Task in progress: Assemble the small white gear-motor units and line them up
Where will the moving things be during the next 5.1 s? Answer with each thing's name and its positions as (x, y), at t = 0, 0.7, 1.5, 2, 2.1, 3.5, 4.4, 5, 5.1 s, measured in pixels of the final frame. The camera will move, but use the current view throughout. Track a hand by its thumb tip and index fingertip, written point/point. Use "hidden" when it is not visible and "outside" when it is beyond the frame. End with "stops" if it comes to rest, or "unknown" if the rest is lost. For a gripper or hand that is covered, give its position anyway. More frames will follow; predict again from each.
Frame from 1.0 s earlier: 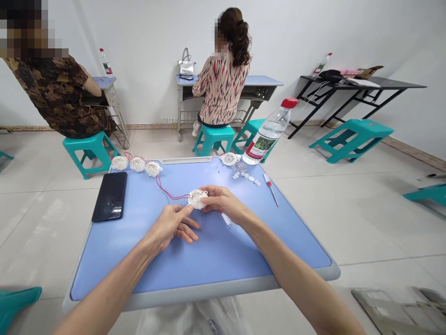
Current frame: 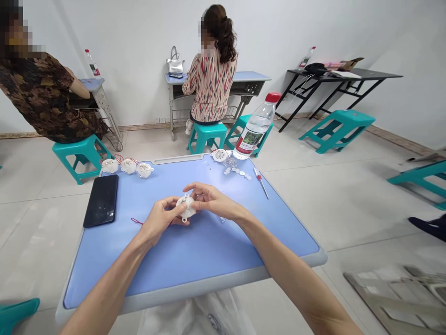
left hand: (189, 204)/(192, 204) (188, 204)/(189, 202) (185, 200)/(186, 202) (183, 201)/(184, 201) (182, 201)/(184, 202) stops
right hand: (190, 206)/(183, 194) (192, 191)/(190, 189) (210, 167)/(213, 168) (208, 172)/(207, 175) (203, 176)/(202, 179) (191, 200)/(181, 203) (190, 202)/(185, 205) (189, 202)/(180, 203) (189, 202)/(180, 203)

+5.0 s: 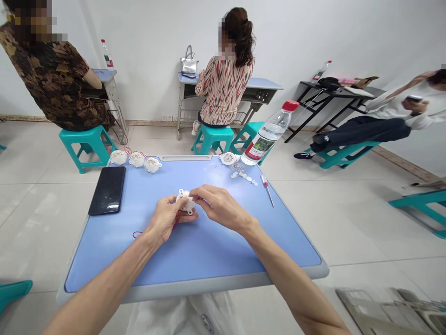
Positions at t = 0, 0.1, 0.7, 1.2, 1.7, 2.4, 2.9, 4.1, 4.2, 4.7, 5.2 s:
right hand: (198, 199)/(189, 199) (197, 199)/(188, 199) (198, 200)/(188, 201) (200, 199)/(193, 203) stops

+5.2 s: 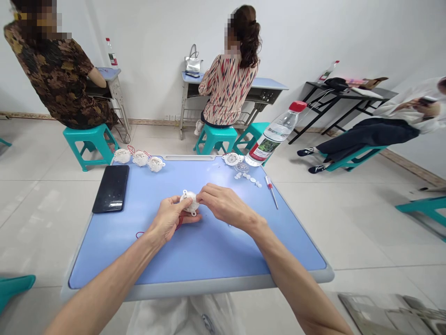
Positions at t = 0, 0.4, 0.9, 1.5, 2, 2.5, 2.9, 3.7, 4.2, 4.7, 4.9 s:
screwdriver with clear and red handle: hidden hidden hidden hidden hidden (221, 207) (217, 202) (218, 186) (203, 199) hidden hidden
right hand: (205, 199)/(199, 204) (201, 200)/(201, 203) (205, 199)/(197, 204) (202, 201)/(199, 200) (200, 200)/(201, 204) (212, 198)/(221, 191) (220, 208)/(215, 201) (229, 181)/(222, 186) (218, 189)/(224, 200) (209, 188)/(218, 197) (209, 188)/(217, 197)

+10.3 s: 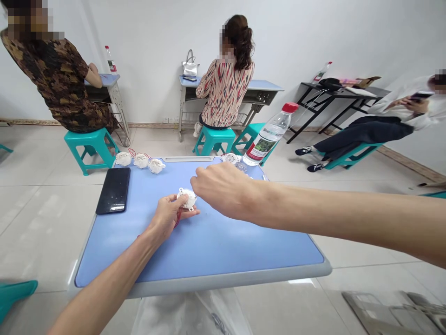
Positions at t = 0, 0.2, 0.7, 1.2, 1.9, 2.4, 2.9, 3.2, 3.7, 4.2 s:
right hand: (216, 194)/(209, 194) (208, 189)/(214, 196) (208, 194)/(220, 202) (205, 195)/(205, 198) (206, 191)/(219, 197) (203, 192)/(212, 198) unknown

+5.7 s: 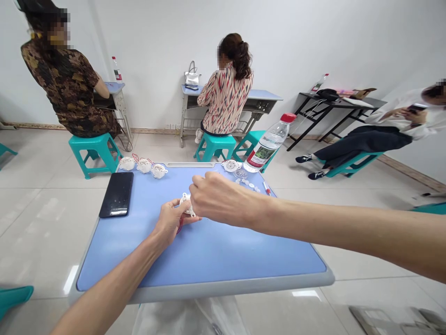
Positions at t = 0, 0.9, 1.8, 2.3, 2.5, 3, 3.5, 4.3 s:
left hand: (194, 203)/(192, 204) (188, 200)/(190, 202) (192, 200)/(193, 199) (192, 201)/(193, 196) (193, 200)/(195, 195) (184, 195)/(184, 192) (193, 202)/(198, 204) (194, 203)/(199, 207)
right hand: (207, 198)/(215, 209) (222, 203)/(216, 202) (212, 199)/(212, 195) (193, 202)/(191, 197) (195, 201)/(192, 195) (200, 197)/(194, 193) (197, 201)/(191, 198) (224, 172)/(216, 173)

